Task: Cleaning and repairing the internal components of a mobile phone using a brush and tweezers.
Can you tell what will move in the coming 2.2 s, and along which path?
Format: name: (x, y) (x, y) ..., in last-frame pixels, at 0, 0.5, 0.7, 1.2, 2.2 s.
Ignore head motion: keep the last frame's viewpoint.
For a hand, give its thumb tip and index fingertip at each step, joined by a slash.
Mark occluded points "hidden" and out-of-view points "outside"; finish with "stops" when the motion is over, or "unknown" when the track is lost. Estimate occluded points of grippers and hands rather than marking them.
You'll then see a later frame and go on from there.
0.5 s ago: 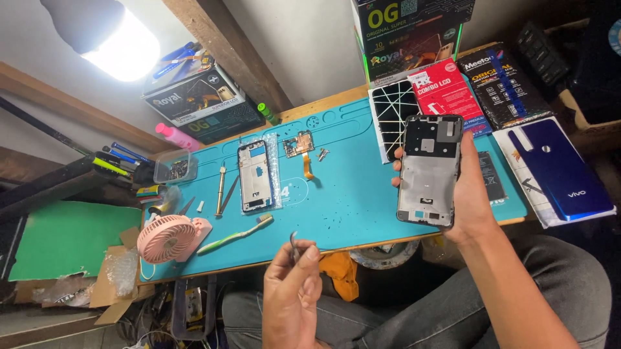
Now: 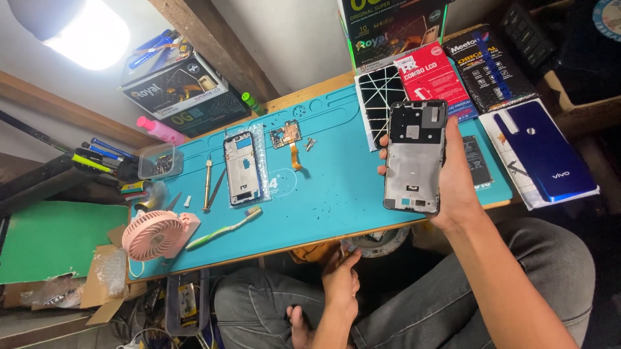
black and silver phone frame: (415, 156) (392, 175) (380, 192) (369, 204) (379, 207)
curved metal tweezers: (343, 254) (320, 278) (302, 240) (301, 177) (304, 172)
left hand: (360, 253)/(351, 246) (331, 269)/(340, 273) (314, 230)/(321, 229) (323, 166)/(324, 179) (325, 168)/(332, 173)
right hand: (453, 115)/(386, 132) (411, 137)/(364, 147) (390, 148)/(346, 165) (369, 167)/(334, 187) (377, 166)/(345, 184)

